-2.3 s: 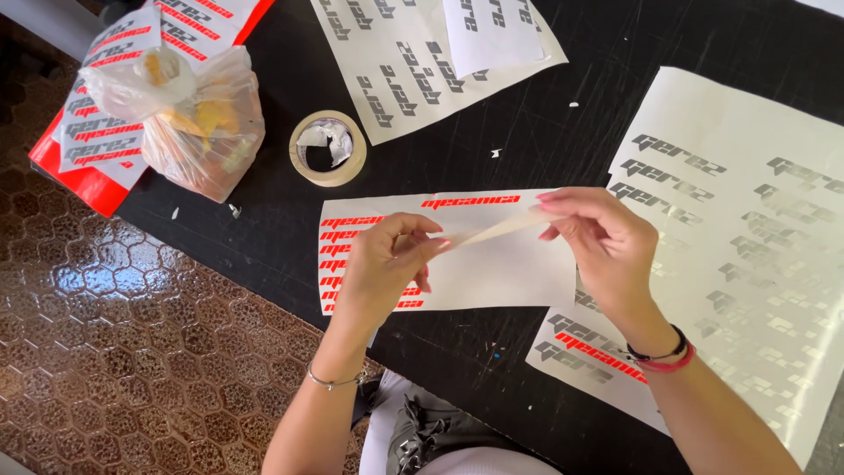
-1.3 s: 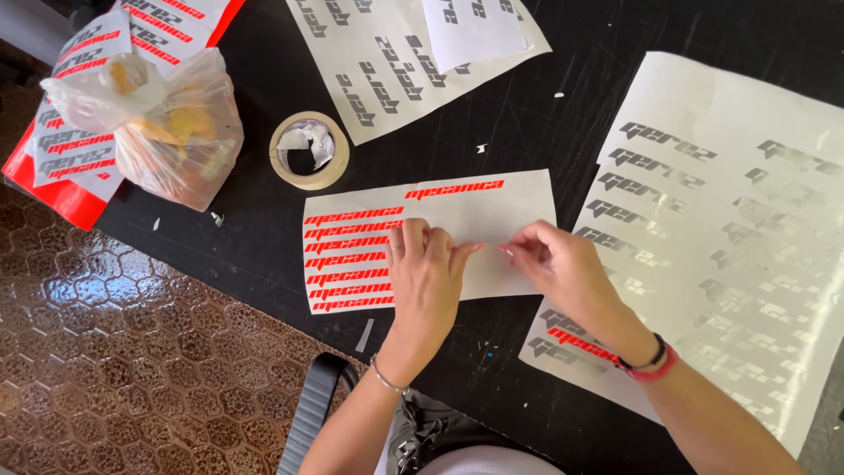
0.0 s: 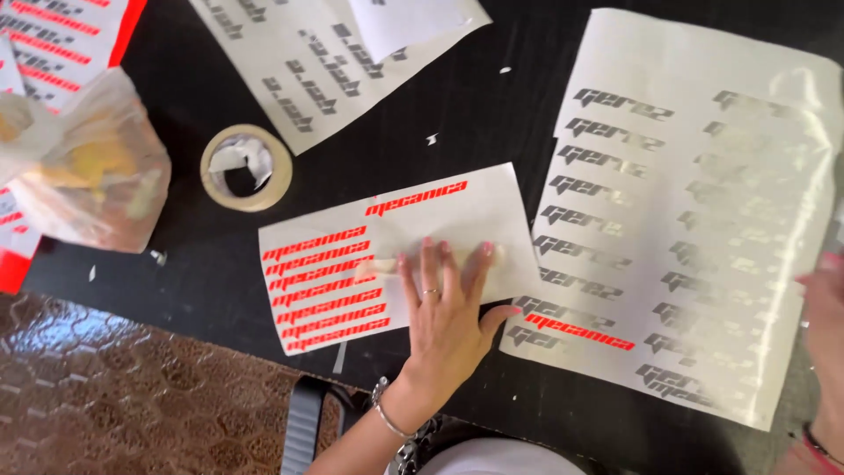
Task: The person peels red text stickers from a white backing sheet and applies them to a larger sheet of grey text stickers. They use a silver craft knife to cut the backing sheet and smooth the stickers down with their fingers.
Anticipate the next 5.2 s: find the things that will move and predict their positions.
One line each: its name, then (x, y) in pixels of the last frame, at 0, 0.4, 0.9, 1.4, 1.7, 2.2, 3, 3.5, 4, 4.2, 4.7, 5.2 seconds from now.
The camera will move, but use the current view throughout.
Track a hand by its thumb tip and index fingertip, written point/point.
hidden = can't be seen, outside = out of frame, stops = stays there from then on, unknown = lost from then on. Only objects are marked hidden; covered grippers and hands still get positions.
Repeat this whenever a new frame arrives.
strip of translucent masking tape: (429, 261) (385, 274) (376, 274) (376, 274) (376, 274) (376, 274) (376, 274) (376, 274) (473, 261) (466, 252) (411, 187) (416, 198)
silver craft knife: hidden (515, 195) (488, 241) (477, 239) (477, 238) (481, 238) (481, 238) (537, 151) stops
left hand: (521, 308)/(487, 241) (477, 251)/(467, 253) (476, 268)/(444, 217) (480, 263)/(443, 209) (480, 262)/(444, 209) (479, 263)/(445, 211) (479, 262)/(445, 210) (484, 260)/(442, 214) (484, 272)/(446, 225) (443, 261)/(415, 243) (347, 201)/(348, 202) (358, 207)/(355, 201)
right hand: (814, 280)/(796, 278) (493, 203)/(502, 187) (474, 235)/(475, 228) (465, 237)/(466, 239) (465, 236)/(469, 239) (468, 235)/(472, 242) (467, 234)/(471, 240) (569, 184)/(522, 143) (490, 253)/(489, 245) (508, 249)/(504, 234) (465, 167)/(482, 170) (474, 179)/(483, 176)

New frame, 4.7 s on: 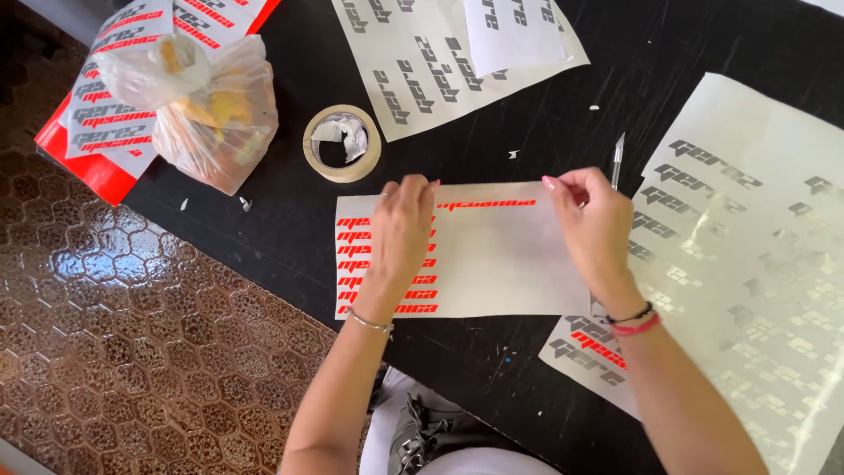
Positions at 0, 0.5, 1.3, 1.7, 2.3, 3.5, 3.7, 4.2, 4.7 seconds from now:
strip of translucent masking tape: (491, 189) (488, 201) (482, 202) (484, 202) (491, 199) (509, 201) (516, 201) (490, 202) (473, 204)
left hand: (431, 188)/(431, 189) (434, 198)/(433, 191) (432, 199)/(435, 196) (433, 200)/(435, 193) (433, 199)/(433, 191) (530, 248)/(531, 213) (523, 248)/(525, 210) (443, 248)/(444, 217) (425, 211)/(408, 199)
right hand: (546, 181)/(561, 187) (547, 196)/(556, 195) (499, 225)/(511, 199) (511, 225)/(525, 196) (451, 225)/(446, 201) (546, 229)/(542, 199) (546, 228)/(543, 200) (545, 230)/(541, 200) (496, 224)/(478, 211)

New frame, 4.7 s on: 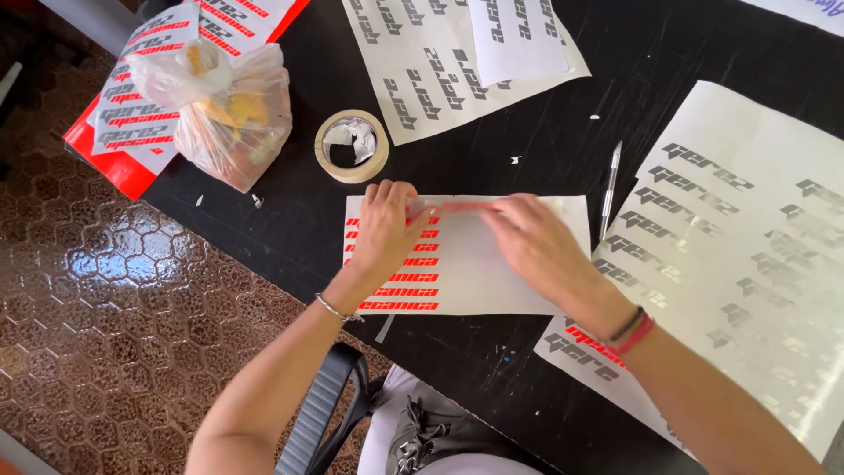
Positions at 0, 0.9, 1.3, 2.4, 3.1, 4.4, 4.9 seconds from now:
strip of translucent masking tape: (477, 207) (460, 206) (458, 208) (491, 208) (508, 207) (593, 244) (676, 280)
red "mecanica" sticker: (477, 207) (477, 207) (477, 207) (494, 207) (520, 206) (646, 263) (743, 292)
left hand: (431, 213)/(414, 201) (433, 201)/(430, 210) (428, 209)/(426, 212) (441, 200)/(435, 203) (459, 197)/(453, 200) (579, 269)/(561, 270) (600, 280)/(592, 279)
right hand: (499, 226)/(482, 213) (478, 222)/(470, 225) (484, 220)/(468, 226) (540, 229)/(516, 228) (539, 240)/(531, 219) (600, 245)/(577, 212) (733, 283)/(744, 288)

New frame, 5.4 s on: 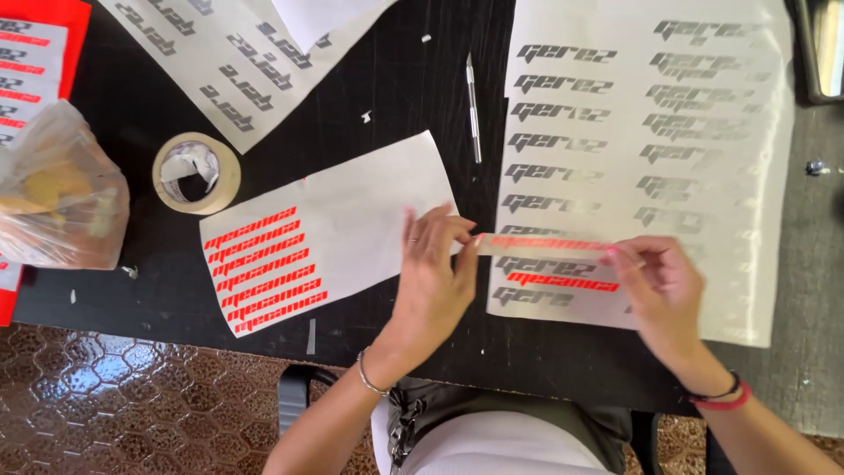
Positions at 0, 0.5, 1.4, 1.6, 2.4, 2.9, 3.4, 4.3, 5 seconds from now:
strip of translucent masking tape: (547, 244) (576, 247) (567, 249) stops
red "mecanica" sticker: (550, 244) (578, 247) (568, 247) stops
left hand: (474, 243)/(469, 250) (495, 233)/(503, 213) (493, 229)/(516, 216) (490, 231)/(516, 215) (489, 230)/(516, 217) (491, 228)/(516, 217) (493, 228)/(517, 217) (492, 232)/(516, 224) (488, 233)/(514, 227)
right hand: (614, 259)/(620, 251) (650, 246)/(662, 253) (632, 255)/(642, 262) stops

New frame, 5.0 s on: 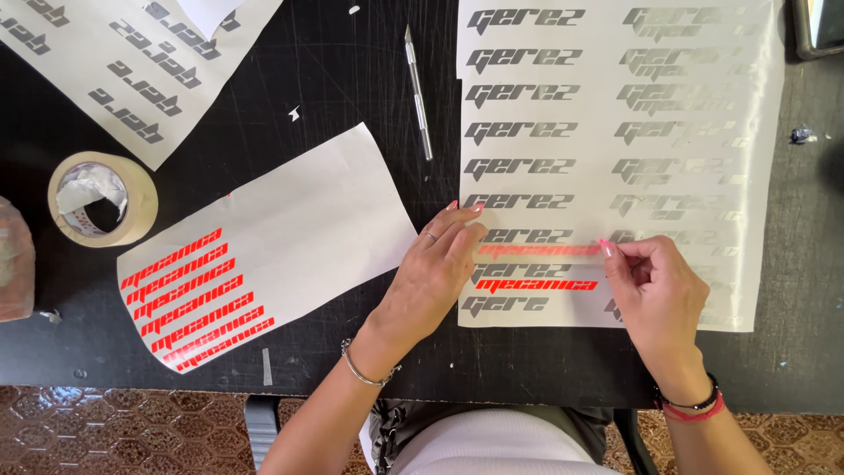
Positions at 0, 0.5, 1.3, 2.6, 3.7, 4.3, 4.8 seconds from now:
strip of translucent masking tape: (541, 249) (541, 250) (542, 251) (550, 250) (552, 252) (549, 247) (557, 241)
left hand: (453, 245)/(482, 239) (456, 246)/(483, 239) (470, 244)/(488, 235) (467, 240)/(480, 239) (467, 243)/(480, 240) (470, 268)/(473, 249) (463, 270)/(461, 246)
right hand: (610, 249)/(623, 262) (608, 249)/(622, 262) (611, 252)/(603, 235) (489, 286)/(487, 256) (486, 289)/(485, 244) (498, 266)/(503, 251) (488, 250)/(503, 264)

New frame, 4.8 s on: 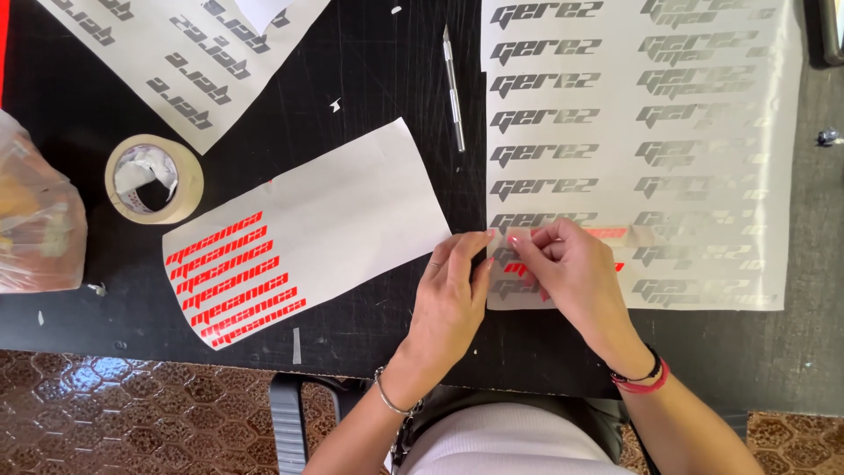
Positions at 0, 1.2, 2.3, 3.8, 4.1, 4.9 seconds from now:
strip of translucent masking tape: (580, 234) (568, 235) (570, 238) (571, 246) (567, 260) (568, 263)
left hand: (487, 259)/(487, 235) (496, 270)/(506, 237) (506, 272)/(518, 234) (499, 272)/(533, 239) (494, 282)/(525, 252) (527, 294)/(522, 249)
right hand: (512, 240)/(526, 255) (537, 241)/(549, 263) (543, 245)/(562, 271) (562, 260)/(577, 273) (560, 277)/(570, 294) (573, 293)/(582, 259)

